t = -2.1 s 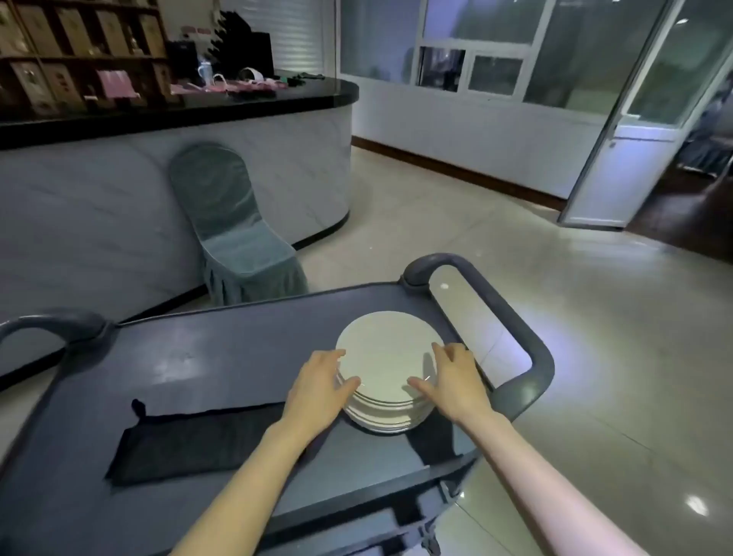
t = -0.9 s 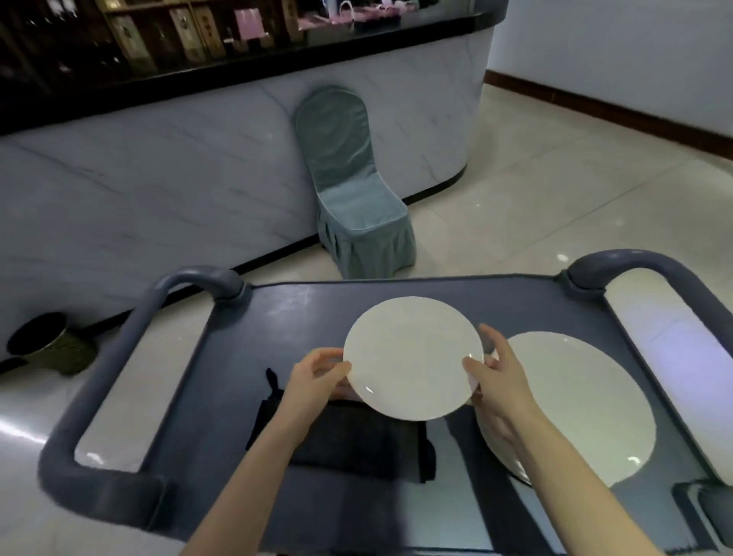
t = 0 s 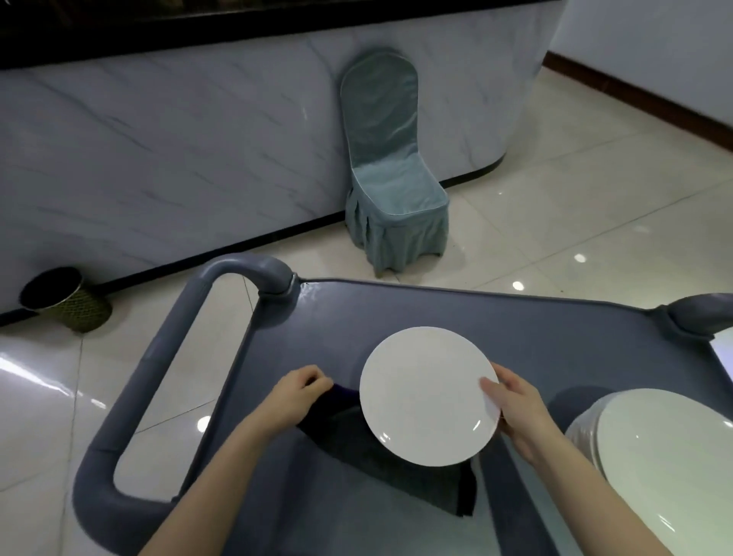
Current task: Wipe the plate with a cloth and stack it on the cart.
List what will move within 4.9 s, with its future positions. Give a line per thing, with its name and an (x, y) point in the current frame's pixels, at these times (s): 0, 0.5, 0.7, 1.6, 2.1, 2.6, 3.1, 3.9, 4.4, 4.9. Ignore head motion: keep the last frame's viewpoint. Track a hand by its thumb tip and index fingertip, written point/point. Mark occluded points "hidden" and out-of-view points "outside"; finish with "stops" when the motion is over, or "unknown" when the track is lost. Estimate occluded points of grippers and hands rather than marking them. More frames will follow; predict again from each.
white round plate: (431, 395) (457, 360) (456, 357) (441, 379) (442, 362) (461, 350) (461, 345) (448, 349) (458, 398) (472, 402)
dark gray and purple cloth: (378, 453) (360, 395) (371, 394) (391, 390) (403, 397) (381, 405) (363, 402) (375, 404) (398, 427) (410, 440)
left hand: (332, 379)/(324, 395) (341, 317)/(323, 335) (367, 308)/(354, 328) (454, 376)/(463, 330) (466, 409)/(488, 368) (444, 406)/(463, 363) (411, 361)/(418, 320) (441, 389)/(453, 344) (421, 327)/(410, 316) (421, 335)/(412, 346)
right hand: (481, 381)/(472, 366) (515, 345)/(507, 325) (518, 343)/(507, 321) (486, 375)/(479, 348) (500, 372)/(490, 347) (520, 357)/(518, 328) (516, 348)/(513, 320) (501, 357)/(499, 328) (497, 355)/(480, 333) (492, 329)/(480, 328)

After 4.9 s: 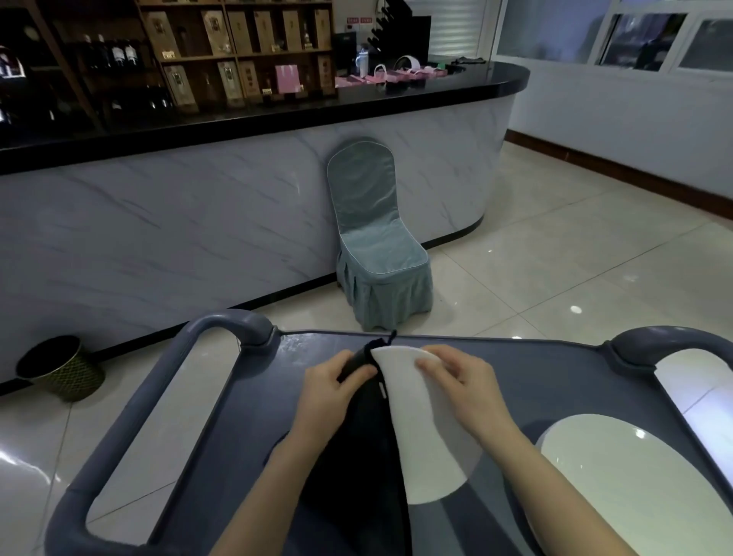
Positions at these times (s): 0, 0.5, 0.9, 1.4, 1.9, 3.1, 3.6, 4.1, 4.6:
white round plate: (412, 424) (412, 434) (401, 400) (398, 393) (403, 413) (414, 428) (391, 383) (399, 390) (398, 375)
dark gray and purple cloth: (355, 461) (348, 462) (338, 460) (343, 463) (340, 442) (350, 456) (330, 462) (329, 454) (333, 464)
left hand: (370, 367)/(362, 378) (384, 369)/(364, 374) (344, 360)/(343, 377) (342, 355)/(344, 373) (374, 347)/(369, 354) (391, 365)/(391, 360) (335, 345)/(334, 360) (343, 345)/(347, 356) (337, 355)/(341, 377)
right hand: (424, 357)/(413, 356) (407, 361)/(398, 359) (439, 346)/(426, 338) (442, 338)/(431, 335) (404, 343)/(408, 363) (400, 352)/(424, 377) (432, 328)/(429, 333) (435, 331)/(436, 356) (444, 321)/(449, 354)

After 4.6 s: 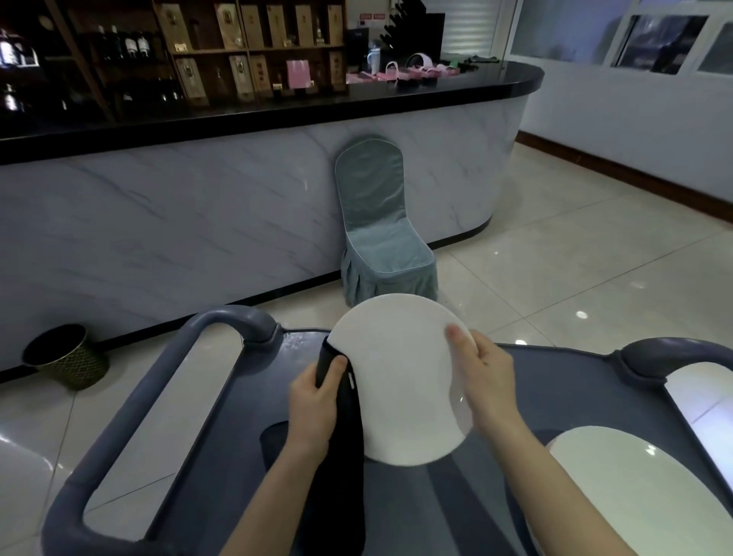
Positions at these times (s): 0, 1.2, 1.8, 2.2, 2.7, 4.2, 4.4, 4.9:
white round plate: (401, 379) (417, 416) (418, 417) (415, 424) (390, 378) (407, 397) (389, 395) (405, 444)
dark gray and purple cloth: (332, 468) (335, 440) (337, 459) (333, 456) (350, 469) (341, 453) (347, 479) (334, 450)
left hand: (340, 357)/(342, 380) (384, 350)/(378, 361) (375, 355)/(373, 363) (377, 362)/(370, 370) (332, 370)/(342, 395) (343, 361)/(349, 390) (329, 381)/(338, 414) (366, 374)/(357, 392)
right hand: (450, 326)/(454, 360) (406, 342)/(418, 363) (418, 342)/(441, 372) (416, 351)/(438, 378) (451, 355)/(433, 371) (445, 339)/(449, 371) (444, 368)/(431, 386) (400, 363)/(434, 388)

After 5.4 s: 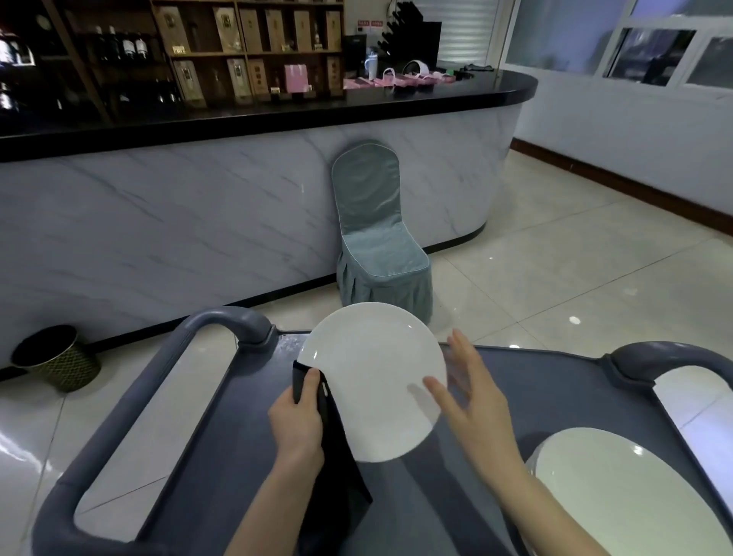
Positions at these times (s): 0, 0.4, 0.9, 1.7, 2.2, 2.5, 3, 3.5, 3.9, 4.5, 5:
white round plate: (372, 382) (380, 383) (386, 360) (412, 386) (413, 397) (414, 392) (410, 363) (409, 366) (433, 387) (430, 386) (422, 379)
dark gray and purple cloth: (334, 472) (309, 460) (364, 450) (347, 388) (346, 395) (344, 438) (355, 425) (350, 415) (393, 442) (397, 435) (358, 414)
left hand: (314, 371)/(323, 403) (313, 353)/(325, 368) (365, 344)/(343, 311) (425, 367)/(431, 325) (426, 376)/(433, 334) (377, 353)/(376, 318) (422, 412)/(425, 365) (425, 389)/(424, 341) (417, 342)/(421, 305) (402, 335)/(402, 301) (425, 386)/(426, 341)
right hand: (423, 377)/(440, 335) (424, 418)/(389, 405) (393, 358)/(396, 395) (445, 342)/(426, 375) (441, 347)/(426, 378) (452, 335)/(443, 379) (456, 340)/(430, 347) (452, 343)/(425, 344) (440, 352)/(414, 360) (448, 353)/(420, 373) (468, 350)/(444, 358)

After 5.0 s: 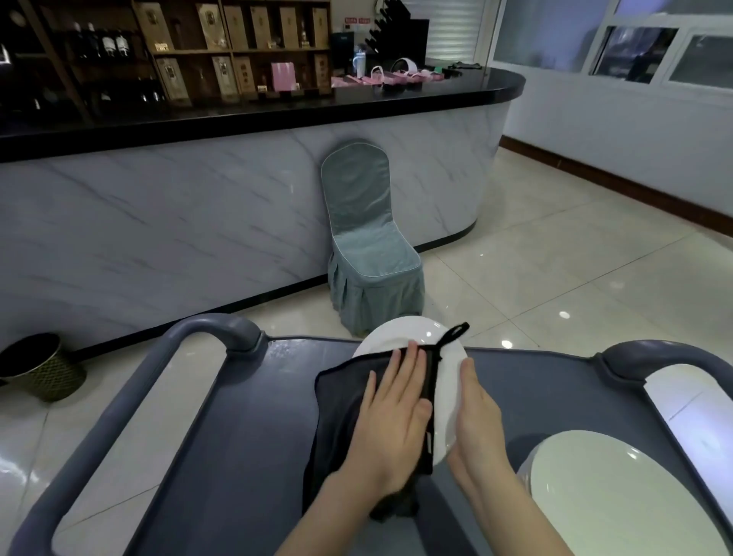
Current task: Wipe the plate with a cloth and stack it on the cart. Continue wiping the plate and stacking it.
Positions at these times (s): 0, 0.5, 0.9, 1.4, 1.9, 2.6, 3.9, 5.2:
white round plate: (415, 391) (425, 395) (517, 372) (531, 382) (379, 392) (266, 450) (262, 457) (262, 457)
dark gray and purple cloth: (349, 424) (356, 434) (413, 409) (432, 469) (419, 465) (419, 465) (419, 465) (393, 466)
white round plate: (625, 507) (625, 507) (625, 507) (625, 507) (625, 507) (625, 507) (581, 508) (478, 455)
left hand: (418, 395)/(418, 349) (439, 412)/(443, 365) (514, 380)/(517, 331) (471, 382)/(469, 370) (330, 386)/(329, 375) (214, 486)/(209, 453) (554, 519)/(536, 478) (360, 444)/(360, 419)
right hand: (461, 357)/(437, 366) (478, 360)/(455, 370) (573, 338)/(542, 358) (548, 351)/(550, 381) (362, 446)/(351, 414) (314, 468)/(311, 432) outside/(710, 539) (529, 436)/(518, 446)

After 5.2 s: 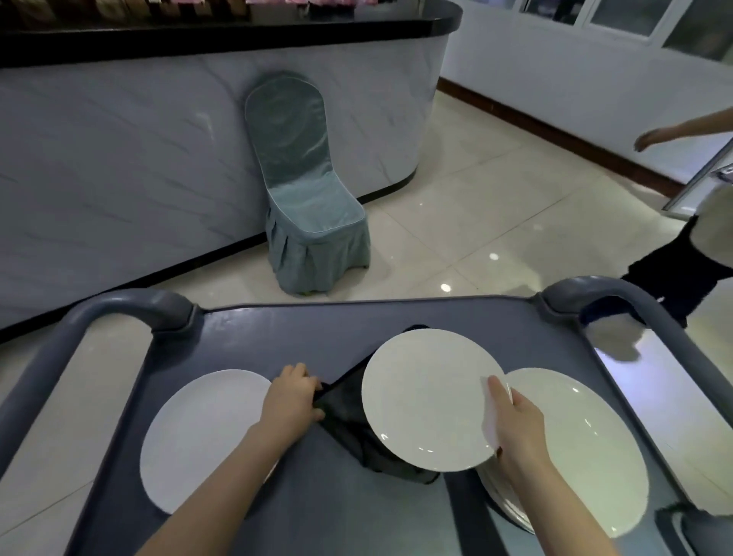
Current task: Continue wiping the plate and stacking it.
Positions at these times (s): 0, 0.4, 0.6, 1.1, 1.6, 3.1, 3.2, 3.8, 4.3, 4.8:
dark gray and purple cloth: (357, 424) (341, 411) (340, 387) (389, 376) (352, 393) (376, 400) (365, 410) (389, 405) (403, 420) (376, 411)
white round plate: (436, 399) (425, 398) (420, 397) (413, 369) (423, 365) (407, 387) (413, 377) (419, 401) (452, 421) (445, 394)
left hand: (322, 410)/(319, 384) (333, 356)/(335, 359) (342, 323)/(351, 322) (431, 433)/(453, 399) (412, 403)/(421, 358) (455, 388)/(460, 343) (431, 364)/(434, 319) (462, 374)/(464, 325) (475, 361)/(444, 360) (420, 333)/(405, 346)
right hand: (488, 380)/(478, 390) (471, 371)/(459, 378) (470, 366)/(458, 384) (472, 348)/(455, 371) (503, 336)/(490, 368) (479, 356)/(462, 389) (492, 344)/(477, 383) (476, 361)/(454, 383) (478, 353)/(485, 390) (493, 335)/(492, 356)

